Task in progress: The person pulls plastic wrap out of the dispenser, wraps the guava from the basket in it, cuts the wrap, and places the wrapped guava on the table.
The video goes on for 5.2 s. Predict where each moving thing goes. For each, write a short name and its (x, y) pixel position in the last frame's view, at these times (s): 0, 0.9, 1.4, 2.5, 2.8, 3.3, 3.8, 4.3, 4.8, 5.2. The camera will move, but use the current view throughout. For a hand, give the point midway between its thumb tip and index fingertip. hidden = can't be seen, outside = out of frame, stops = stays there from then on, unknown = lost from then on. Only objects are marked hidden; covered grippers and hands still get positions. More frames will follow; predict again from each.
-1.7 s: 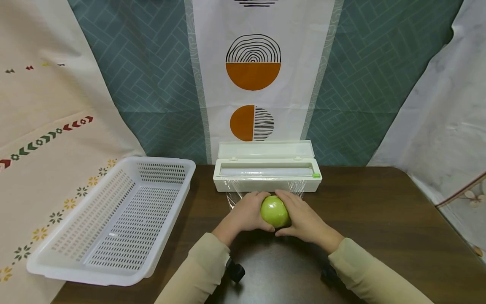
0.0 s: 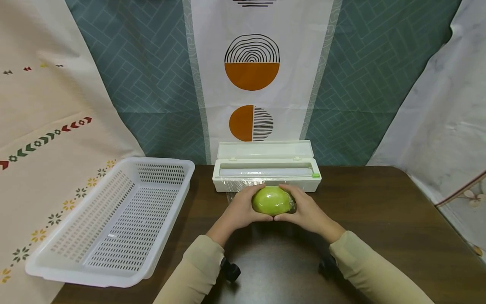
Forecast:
green guava: (273, 201) (274, 201) (274, 201) (273, 207) (272, 209) stops
clear plastic wrap sheet: (262, 184) (267, 184) (266, 184) (265, 186) (265, 188) (265, 191) (265, 192) (265, 192) (267, 192) (269, 193)
left hand: (267, 202) (267, 203) (267, 204) (267, 212) stops

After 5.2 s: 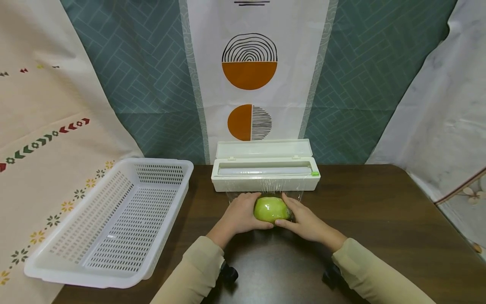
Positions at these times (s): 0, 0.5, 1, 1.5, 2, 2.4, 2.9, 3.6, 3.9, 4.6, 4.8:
green guava: (271, 210) (275, 212) (280, 214) stops
left hand: (265, 210) (269, 206) (279, 199) (290, 194) (299, 189) (304, 186) (314, 181) (315, 174) (315, 174) (308, 174) (307, 173)
right hand: (277, 208) (285, 205) (298, 197) (310, 190) (315, 184) (318, 180) (320, 177) (318, 174) (319, 175) (313, 175) (309, 176)

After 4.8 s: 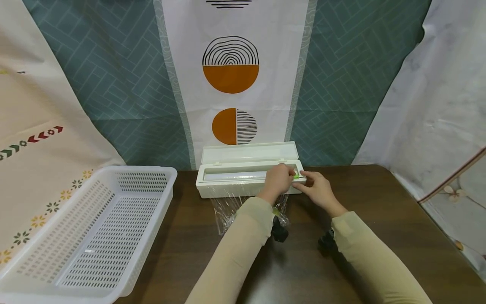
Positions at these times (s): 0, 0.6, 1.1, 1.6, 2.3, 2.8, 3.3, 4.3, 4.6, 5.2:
small green slide cutter: (297, 177) (294, 177) (293, 177) (289, 177) (289, 178) (288, 178) stops
left hand: (293, 175) (290, 176) (290, 176) (286, 176) (286, 177) (284, 178) stops

